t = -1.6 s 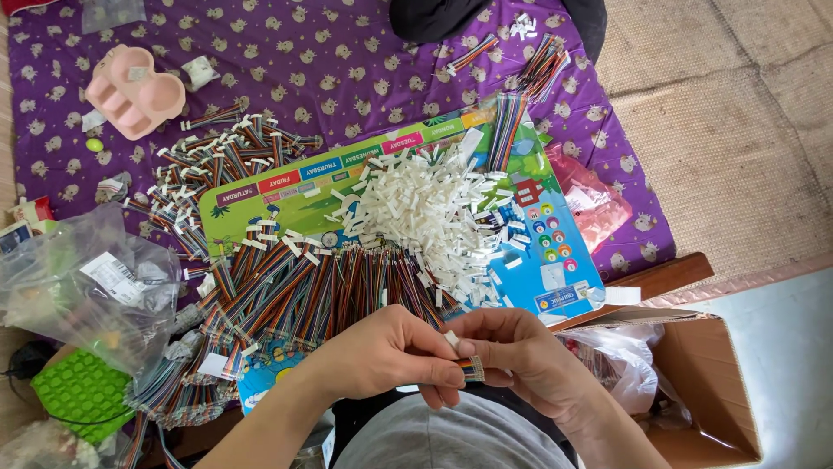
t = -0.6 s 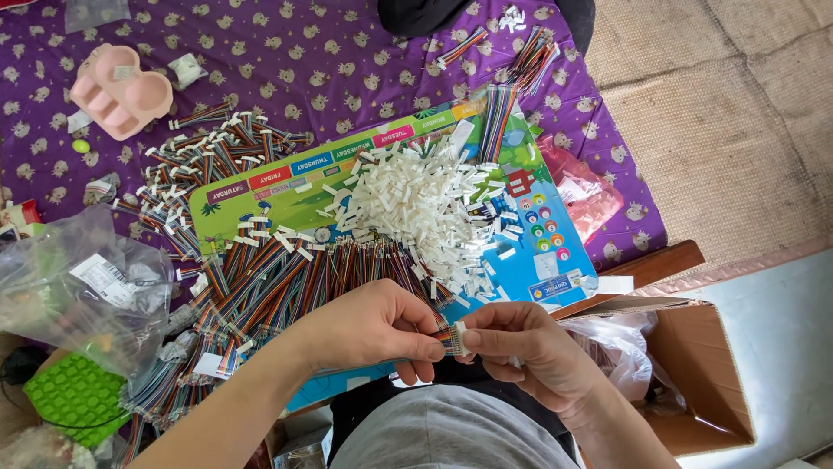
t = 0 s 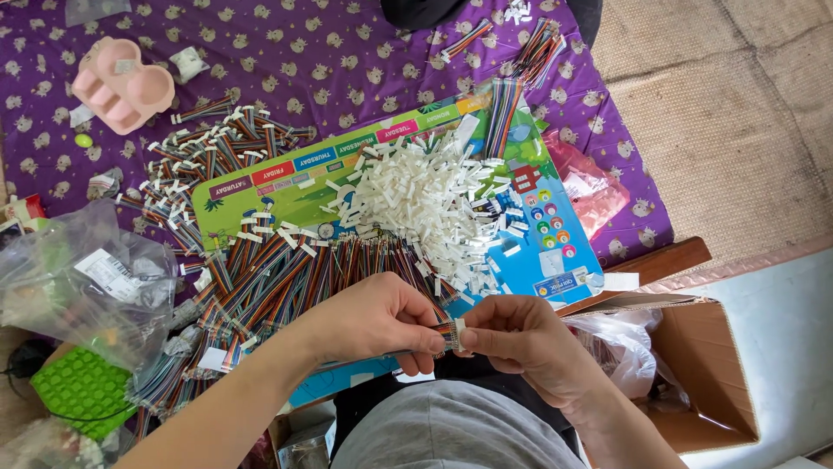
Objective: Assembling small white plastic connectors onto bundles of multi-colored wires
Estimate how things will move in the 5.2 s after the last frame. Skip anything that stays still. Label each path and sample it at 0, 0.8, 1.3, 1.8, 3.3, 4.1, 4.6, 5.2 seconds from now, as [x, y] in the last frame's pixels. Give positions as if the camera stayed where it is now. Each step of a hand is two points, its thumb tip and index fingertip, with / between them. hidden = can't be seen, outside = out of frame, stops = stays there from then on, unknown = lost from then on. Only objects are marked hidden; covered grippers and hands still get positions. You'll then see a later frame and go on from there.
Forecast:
multi-colored ribbon wire: [436, 336] [427, 355] [418, 339] [344, 330] [261, 306] stops
multi-colored ribbon wire: hidden hidden hidden hidden [434, 281] [405, 317] [413, 365] [394, 346]
small white plastic connector: [459, 335] [444, 346] [449, 328] [384, 304] [307, 273] stops
left hand: [445, 347]/[439, 358] [428, 356]/[413, 381] [441, 343]/[426, 367] [374, 319]/[371, 333] [427, 331]/[444, 325] [380, 250]/[400, 248] [450, 323]/[454, 339] [439, 304]/[446, 306]
right hand: [460, 336]/[461, 336] [443, 350]/[445, 353] [455, 334]/[452, 333] [444, 333]/[443, 332] [420, 353]/[447, 368] [430, 376]/[433, 392] [439, 287]/[434, 313] [470, 263]/[443, 260]

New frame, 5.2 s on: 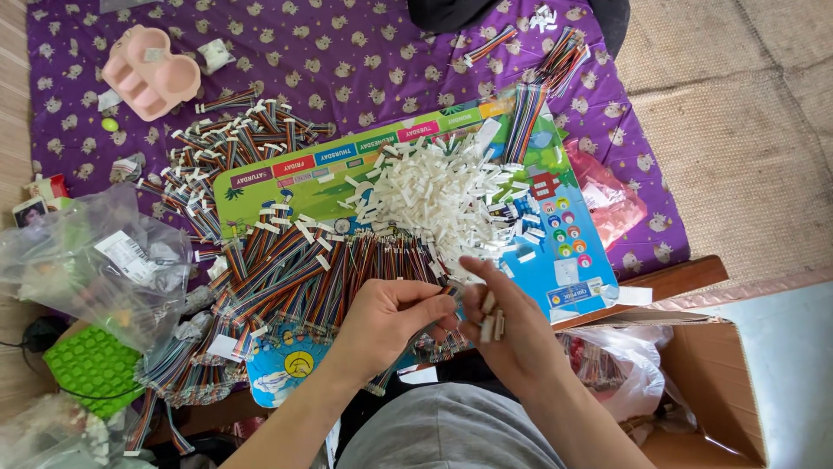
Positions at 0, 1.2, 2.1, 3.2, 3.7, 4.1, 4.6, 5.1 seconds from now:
multi-colored ribbon wire: [406, 343] [379, 375] [371, 371] [376, 374] [427, 366] [423, 337] [364, 331] [260, 287]
small white plastic connector: hidden [462, 345] [462, 351] [458, 343] [449, 357] [453, 333] [418, 314] [310, 281]
left hand: [453, 303]/[460, 307] [447, 370]/[439, 382] [445, 377]/[431, 384] [445, 365]/[433, 380] [437, 374]/[419, 395] [441, 347]/[421, 372] [400, 315]/[395, 330] [427, 346]/[418, 323]
right hand: [486, 265]/[459, 260] [467, 354]/[457, 337] [470, 358]/[457, 332] [458, 358]/[460, 350] [448, 365]/[449, 361] [452, 341]/[453, 337] [435, 323]/[432, 316] [463, 306]/[454, 313]

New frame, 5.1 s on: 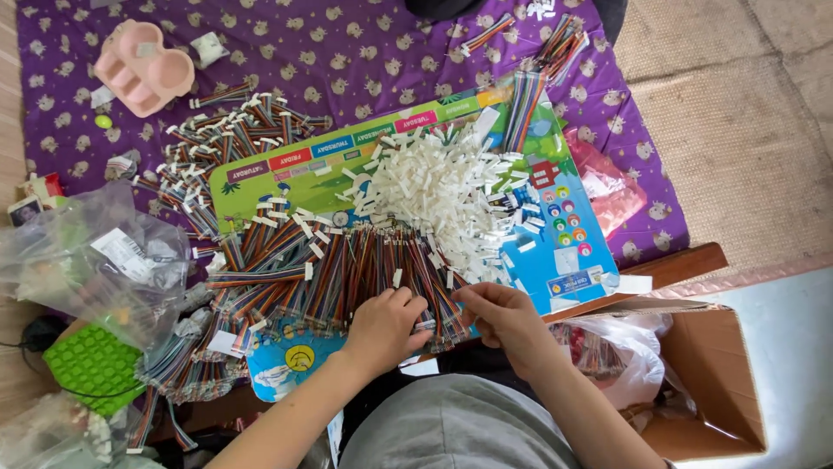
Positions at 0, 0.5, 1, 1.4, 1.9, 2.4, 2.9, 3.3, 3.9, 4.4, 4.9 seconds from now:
multi-colored ribbon wire: hidden hidden hidden hidden [447, 304] [466, 297] [452, 305] [445, 310] [444, 366] [423, 341] [411, 381]
left hand: [428, 335]/[418, 313] [423, 318]/[421, 317] [427, 324]/[426, 315] [420, 322]/[419, 307] [402, 293]/[417, 294] [416, 300]/[450, 303] [468, 317]/[483, 314] [425, 244]/[443, 238] [494, 322]/[493, 340] [465, 297]/[474, 305] [468, 358]/[471, 369]
right hand: [463, 293]/[454, 301] [424, 308]/[441, 337] [435, 317]/[457, 338] [426, 300]/[436, 329] [478, 343]/[489, 362] [475, 355]/[465, 369] [464, 364]/[489, 393] [463, 379]/[490, 408] [487, 283]/[468, 290] [500, 290]/[481, 261] [475, 334]/[467, 313]

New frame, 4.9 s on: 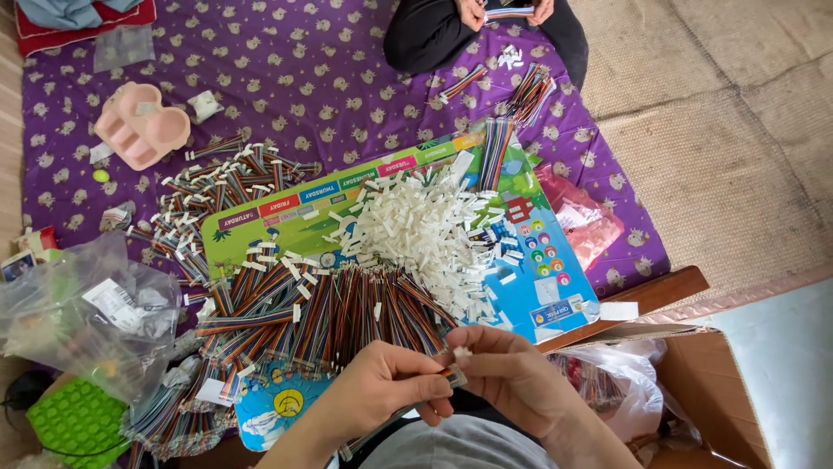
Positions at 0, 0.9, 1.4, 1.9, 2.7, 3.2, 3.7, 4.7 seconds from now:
multi-colored ribbon wire: [397, 413] [399, 415] [389, 419] [393, 416] [444, 393] [438, 386] [420, 378] [234, 330]
small white plastic connector: [462, 353] [473, 382] [473, 384] [476, 392] [472, 389] [457, 383] [444, 374] [277, 307]
left hand: [451, 386]/[455, 398] [461, 389]/[464, 399] [453, 396]/[448, 408] [453, 398]/[449, 409] [453, 397]/[437, 411] [445, 391]/[438, 409] [431, 377]/[409, 400] [390, 398]/[383, 354]
right hand: [459, 363]/[451, 343] [460, 375]/[440, 359] [474, 378]/[455, 359] [477, 389]/[456, 367] [470, 382]/[461, 369] [452, 383]/[451, 375] [438, 374]/[438, 369] [416, 372]/[416, 384]

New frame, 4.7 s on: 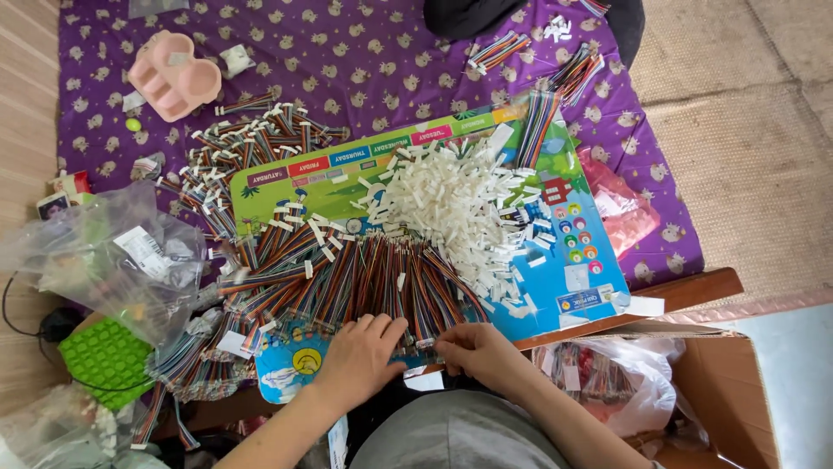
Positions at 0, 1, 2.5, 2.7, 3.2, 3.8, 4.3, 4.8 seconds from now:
multi-colored ribbon wire: hidden [428, 303] [421, 374] [424, 375] [430, 379] [425, 376] [421, 379] [419, 358]
left hand: [405, 368]/[401, 325] [452, 331]/[461, 327] [465, 328]/[470, 342] [463, 329]/[471, 341] [472, 338]/[484, 346] [462, 332]/[471, 342] [462, 333]/[474, 338] [454, 321]/[463, 329]
right hand: [435, 345]/[433, 358] [438, 354]/[464, 383] [464, 288]/[464, 315] [467, 288]/[460, 311] [467, 295]/[496, 332] [472, 297]/[476, 335] [477, 294]/[458, 323] [499, 332]/[469, 274]

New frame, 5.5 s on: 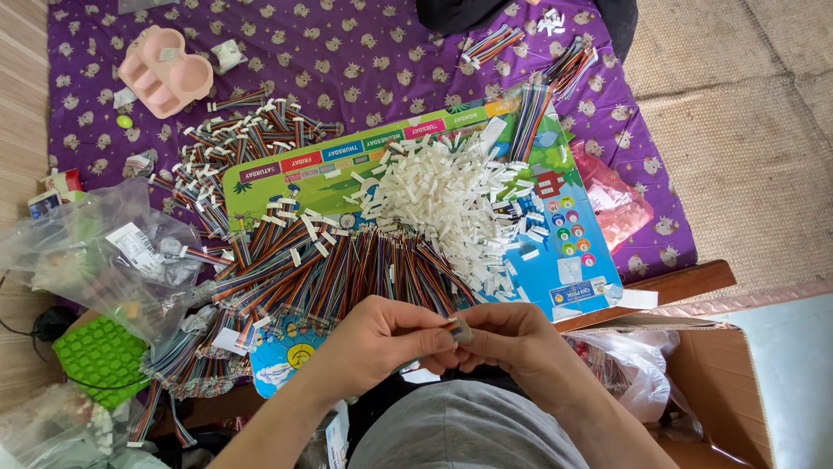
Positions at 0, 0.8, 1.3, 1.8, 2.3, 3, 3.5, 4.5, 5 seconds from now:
multi-colored ribbon wire: [404, 362] [388, 359] [387, 364] [391, 365] [391, 360] [398, 358] [395, 361] [391, 375] [389, 365]
small white plastic connector: [463, 331] [470, 342] hidden hidden hidden hidden [484, 321] [463, 342] [468, 347]
left hand: [453, 339]/[461, 351] [453, 354]/[445, 367] [452, 355]/[449, 366] [451, 355]/[451, 366] [453, 346]/[455, 357] [452, 333]/[454, 348] [448, 329]/[455, 338] [455, 355]/[457, 369] [453, 360]/[447, 373]
right hand: [460, 335]/[446, 329] [477, 344]/[466, 334] [467, 330]/[461, 336] [469, 330]/[464, 335] [471, 325]/[467, 328] [466, 313]/[464, 342] [486, 330]/[459, 291] [461, 336]/[454, 337] [473, 343]/[463, 337]

